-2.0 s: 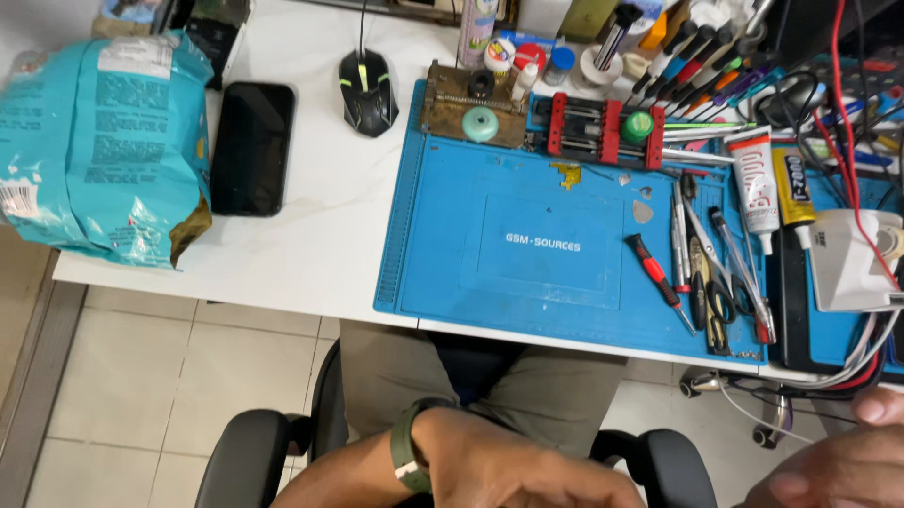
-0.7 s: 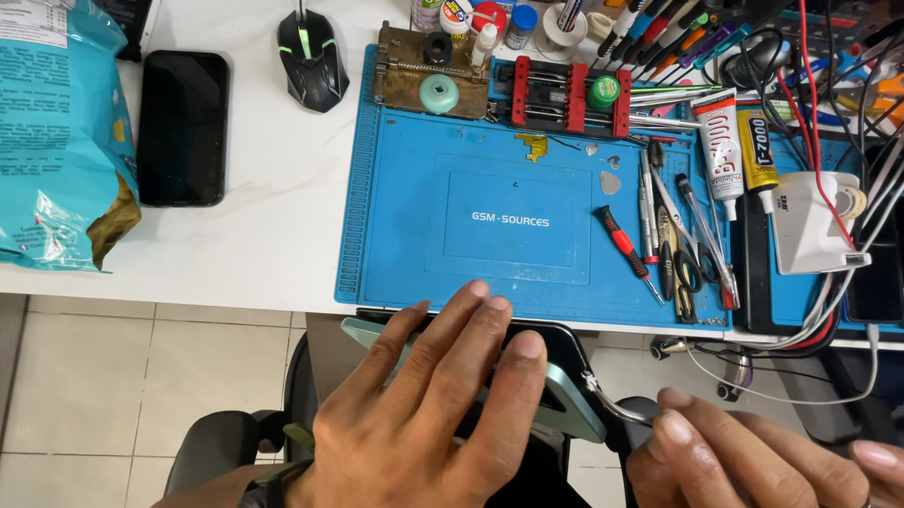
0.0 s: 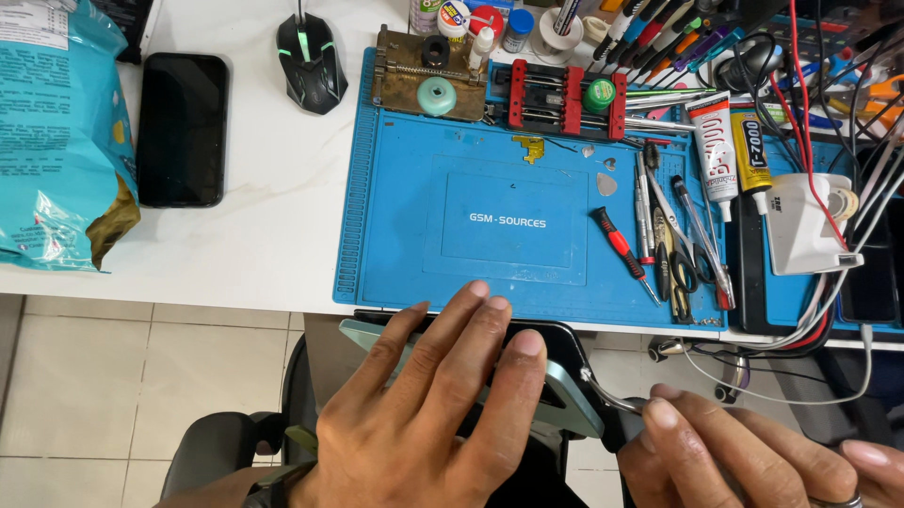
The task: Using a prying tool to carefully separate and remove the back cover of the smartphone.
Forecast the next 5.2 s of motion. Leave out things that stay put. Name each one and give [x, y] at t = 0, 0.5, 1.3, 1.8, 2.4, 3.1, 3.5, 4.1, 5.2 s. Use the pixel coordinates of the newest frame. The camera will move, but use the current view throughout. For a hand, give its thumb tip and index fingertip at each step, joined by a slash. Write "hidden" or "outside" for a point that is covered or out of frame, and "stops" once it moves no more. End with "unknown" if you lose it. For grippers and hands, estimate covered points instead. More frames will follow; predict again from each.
mint green smartphone: [484, 374] [481, 370] [478, 368] [490, 387] [505, 411] [541, 491] [540, 493] [536, 484] [511, 457]
curved metal prying tweezers: [624, 405] [639, 404] [634, 392] [760, 391] [758, 412] hidden hidden hidden [588, 482]
right hand: [659, 428]/[663, 406] [678, 429]/[686, 409] [678, 418]/[679, 406] [799, 415]/[822, 388] [781, 417]/[780, 399] [633, 491]/[614, 461] [629, 489]/[617, 470] [600, 466]/[588, 469] [602, 461]/[579, 458]

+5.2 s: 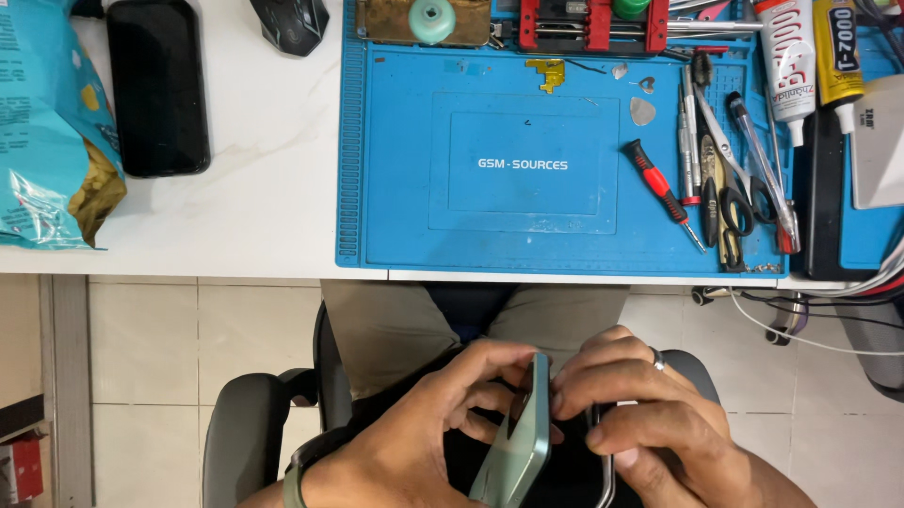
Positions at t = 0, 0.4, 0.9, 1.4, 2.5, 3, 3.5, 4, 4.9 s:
mint green smartphone: [517, 437] [528, 431] [544, 424] [543, 428] [505, 404] stops
curved metal prying tweezers: [606, 466] [621, 450] [637, 431] [659, 467] [656, 452] [647, 452] [647, 449] [647, 447] [716, 457]
left hand: outside/[553, 361] [534, 502]/[552, 353] [566, 494]/[552, 350] [564, 502]/[549, 348] [527, 416]/[528, 367] [558, 393]/[550, 375] stops
right hand: [624, 443]/[597, 439] [637, 422]/[610, 421] [649, 405]/[620, 403] [662, 434]/[633, 430] [702, 430]/[698, 432] [687, 454]/[686, 460] [700, 439]/[696, 454] [676, 460]/[687, 431] [736, 448]/[737, 461]

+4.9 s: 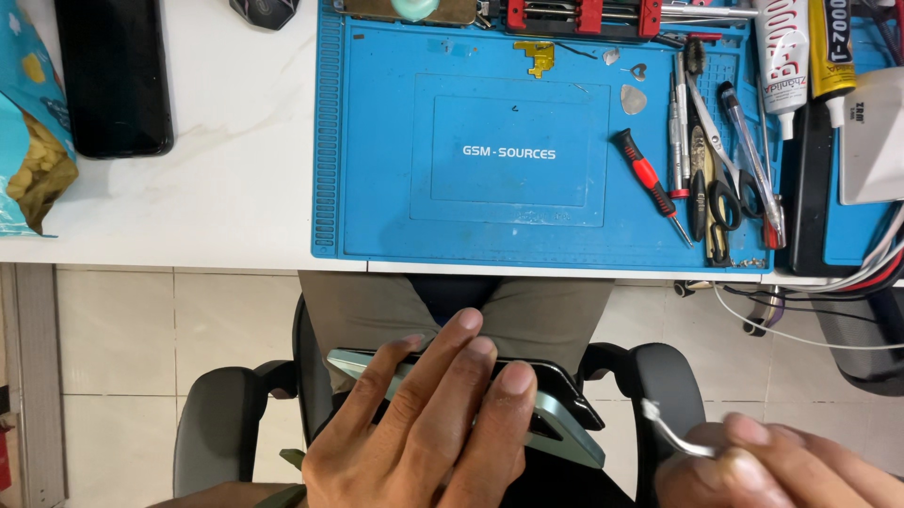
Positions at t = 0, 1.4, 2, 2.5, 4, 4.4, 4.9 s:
mint green smartphone: [475, 402] [531, 445] [536, 471] [509, 428] [472, 353] [474, 168] [471, 188]
curved metal prying tweezers: [692, 449] [744, 435] [663, 451] [588, 464] [621, 281] [647, 265] [510, 314]
left hand: [533, 388]/[525, 370] [435, 502]/[615, 379] outside/[606, 434] [500, 477]/[585, 394] [476, 320]/[451, 294] [455, 157]/[404, 193] [493, 315]/[464, 253]
right hand: [712, 440]/[713, 453] [764, 465]/[738, 446] [635, 492]/[615, 458] [627, 433]/[596, 439] [629, 293]/[620, 279] [653, 277]/[652, 264] [523, 315]/[509, 310]

